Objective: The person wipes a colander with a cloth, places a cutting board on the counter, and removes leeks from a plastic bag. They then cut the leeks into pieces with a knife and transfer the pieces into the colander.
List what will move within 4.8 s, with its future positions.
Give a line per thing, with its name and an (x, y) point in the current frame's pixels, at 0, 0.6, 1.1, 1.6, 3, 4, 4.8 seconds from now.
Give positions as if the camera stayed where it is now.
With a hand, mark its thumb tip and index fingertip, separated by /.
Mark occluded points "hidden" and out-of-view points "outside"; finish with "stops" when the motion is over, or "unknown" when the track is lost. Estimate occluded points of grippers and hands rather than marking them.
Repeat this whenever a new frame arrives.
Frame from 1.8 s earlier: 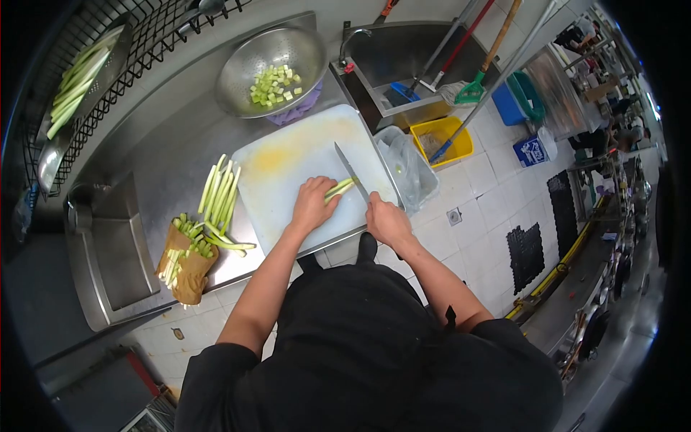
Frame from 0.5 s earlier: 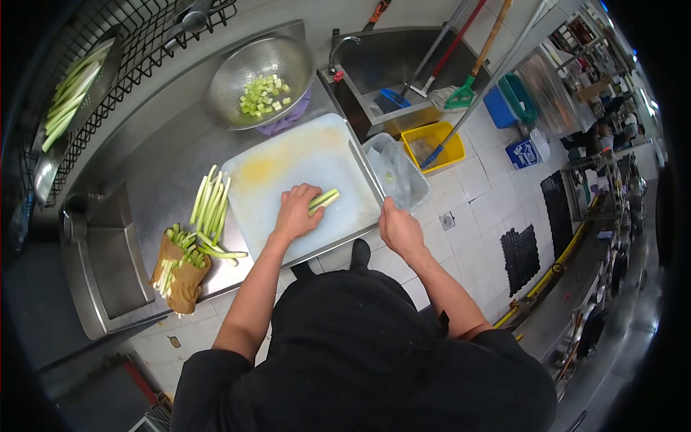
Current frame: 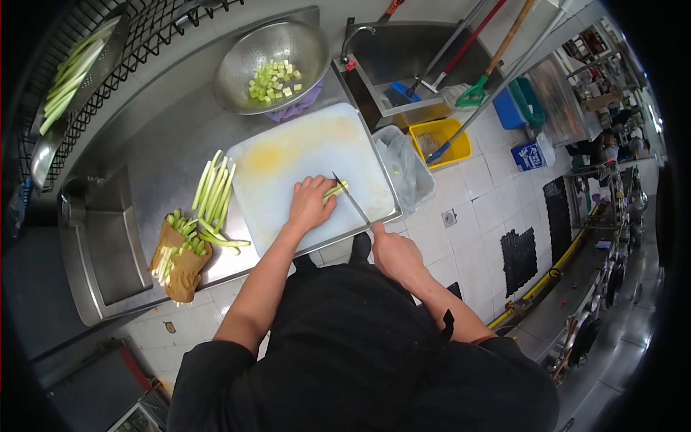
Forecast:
kitchen knife: (355, 204) (346, 203) (335, 190) (323, 188) (327, 204) (324, 214) (313, 210)
bunch of leek stalks: (330, 192) (324, 196) (316, 199) (310, 200) (299, 204) stops
left hand: (332, 196)/(333, 184) (325, 199)/(325, 185) (318, 200)/(316, 185) (315, 201)/(311, 187) (304, 209)/(301, 195) (302, 205)/(299, 194) (298, 209)/(293, 197)
right hand: (378, 240)/(381, 233) (375, 241)/(374, 232) (363, 223)/(362, 216) (349, 217)/(349, 210) (359, 234)/(359, 227) (358, 243)/(357, 234) (346, 239)/(344, 232)

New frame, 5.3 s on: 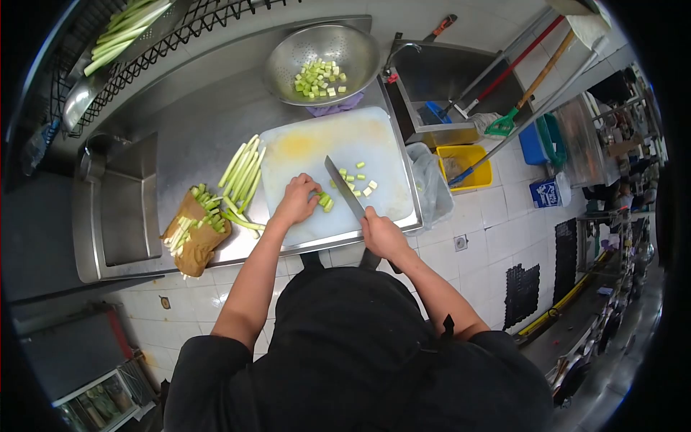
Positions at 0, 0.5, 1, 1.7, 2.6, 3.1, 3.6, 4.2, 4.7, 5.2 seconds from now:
kitchen knife: (347, 191) (355, 219) (355, 203) (342, 211) (397, 191) (393, 200) (378, 197) (370, 204) (370, 153) (342, 220)
handful of chopped leek pieces: (358, 183) (358, 183) (358, 183) (358, 183) (358, 183) hidden hidden (353, 177) (315, 64) hidden
left hand: (316, 194)/(316, 187) (360, 156)/(357, 152) (323, 196)/(318, 186) (325, 207)/(322, 197) (324, 204)/(319, 195) (434, 164)/(435, 153) (362, 188)/(359, 167) (360, 163)/(355, 164) (333, 44)/(326, 46) (340, 196)/(343, 178)
right hand: (364, 220)/(369, 219) (370, 238)/(376, 236) (373, 231)/(378, 228) (368, 242)/(371, 238) (397, 219)/(400, 220) (397, 220)/(394, 217) (383, 216)/(381, 216) (373, 222)/(373, 223) (371, 170)/(371, 176) (341, 237)/(341, 242)

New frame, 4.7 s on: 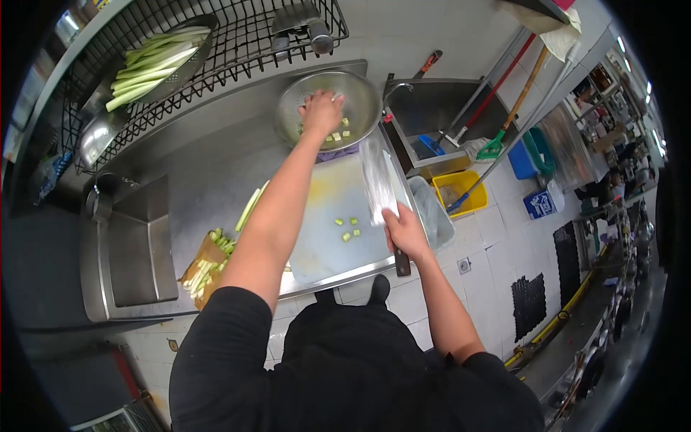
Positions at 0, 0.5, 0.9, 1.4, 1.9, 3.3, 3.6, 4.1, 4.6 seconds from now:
kitchen knife: (380, 192) (358, 256) (356, 201) (362, 219) (349, 202) (368, 212) (364, 208) stops
bunch of leek stalks: (250, 206) (250, 206) (250, 206) (250, 206) (263, 214) (367, 231) (362, 230) (360, 227) (366, 224)
left hand: (339, 93)/(332, 94) (353, 234)/(354, 217) (346, 116)/(334, 98) (247, 211)/(244, 207) (253, 217)/(247, 204) (359, 233)/(359, 222) (356, 232)/(357, 212) (357, 236)/(365, 212) (359, 233)/(367, 211)
right hand: (383, 208)/(383, 213) (358, 271)/(357, 276) (356, 224)/(357, 231) (369, 248)/(374, 250) (368, 229)/(366, 223) (389, 247)/(387, 233) (383, 236)/(379, 221) (380, 241)/(378, 230) (383, 239)/(381, 229)

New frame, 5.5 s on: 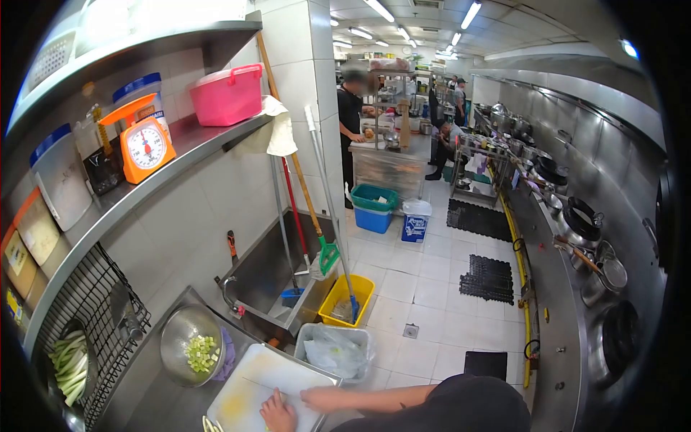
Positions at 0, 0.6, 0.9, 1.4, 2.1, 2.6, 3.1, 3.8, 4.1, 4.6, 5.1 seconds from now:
kitchen knife: (281, 391) (290, 393) (290, 393) (274, 386) (290, 395) (294, 381) (276, 370) (286, 392) (288, 398) (284, 400) (277, 401)
left hand: (285, 404)/(273, 387) (287, 404)/(274, 387) (286, 404)/(274, 387) (283, 405)/(273, 394) (281, 403)/(276, 394) (281, 402)/(275, 392) (278, 420)/(259, 411) (281, 402)/(273, 394) (279, 403)/(273, 394) (276, 405)/(270, 398) (274, 409)/(267, 403)
right hand: (306, 403)/(307, 397) (417, 185)/(431, 196) (315, 394)/(308, 382) (300, 393)/(296, 387) (324, 404)/(324, 397) (323, 396)/(322, 389) (305, 383)/(303, 376) (319, 402)/(317, 396) (323, 407)/(320, 403) (320, 406)/(316, 403) (312, 405)/(308, 402)

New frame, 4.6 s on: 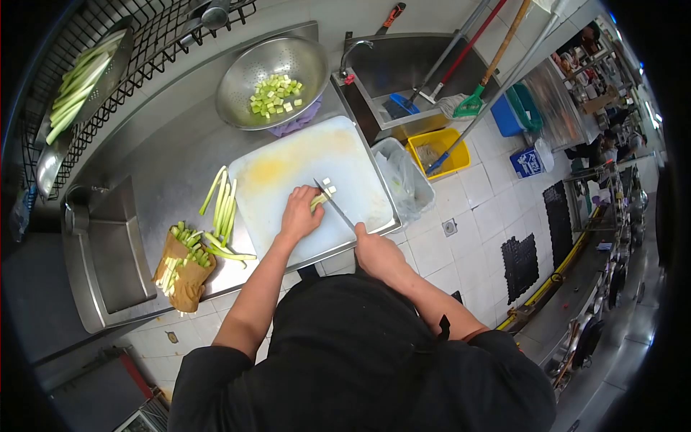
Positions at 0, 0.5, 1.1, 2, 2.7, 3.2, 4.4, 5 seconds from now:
kitchen knife: (337, 207) (328, 202) (321, 207) (306, 207) (300, 214) (301, 223) (353, 225) (368, 203)
bunch of leek stalks: (317, 201) (313, 202) (306, 206) (295, 212) (291, 214) (290, 214) hidden hidden
handful of chopped leek pieces: (328, 186) (328, 186) (328, 186) (328, 186) (328, 186) (328, 186) (328, 186) (303, 184)
left hand: (317, 203)/(318, 191) (312, 205)/(310, 193) (306, 209)/(303, 196) (298, 213)/(294, 202) (290, 219)/(285, 209) (289, 219)/(284, 212) (283, 215)/(278, 206) (311, 161)/(289, 148)
right hand: (365, 242)/(364, 234) (358, 234)/(357, 227) (351, 239)/(351, 231) (336, 236)/(334, 228) (334, 243)/(332, 234) (333, 251)/(332, 243) (375, 249)/(377, 242) (377, 224)/(375, 223)

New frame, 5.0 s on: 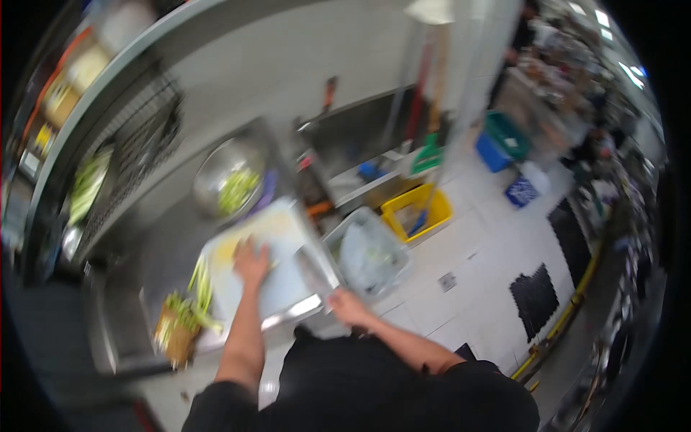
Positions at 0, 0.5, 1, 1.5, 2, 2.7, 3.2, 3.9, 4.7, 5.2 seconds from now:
kitchen knife: (316, 276) (292, 272) (291, 273) (265, 229) (295, 281) (278, 252) stops
bunch of leek stalks: (202, 285) (202, 285) (202, 285) (202, 285) (202, 285) (204, 288) (205, 290) (279, 275) stops
handful of chopped leek pieces: (258, 265) (277, 265) (267, 259) (212, 186) hidden hidden hidden hidden hidden hidden
left hand: (268, 244)/(251, 234) (279, 249)/(274, 247) (274, 247)/(272, 244) (223, 175)/(223, 173) (255, 291)/(258, 282) (194, 190)/(193, 184) (210, 320)/(214, 314) (277, 284)/(275, 266) (278, 282)/(274, 272) (279, 285)/(276, 277)
right hand: (327, 295)/(330, 294) (299, 285)/(304, 285) (295, 297)/(297, 294) (272, 249)/(279, 253) (307, 296)/(315, 298) (293, 271)/(299, 267) (299, 276)/(299, 270) (304, 275)/(300, 268) (302, 282)/(299, 267) (304, 282)/(299, 269)

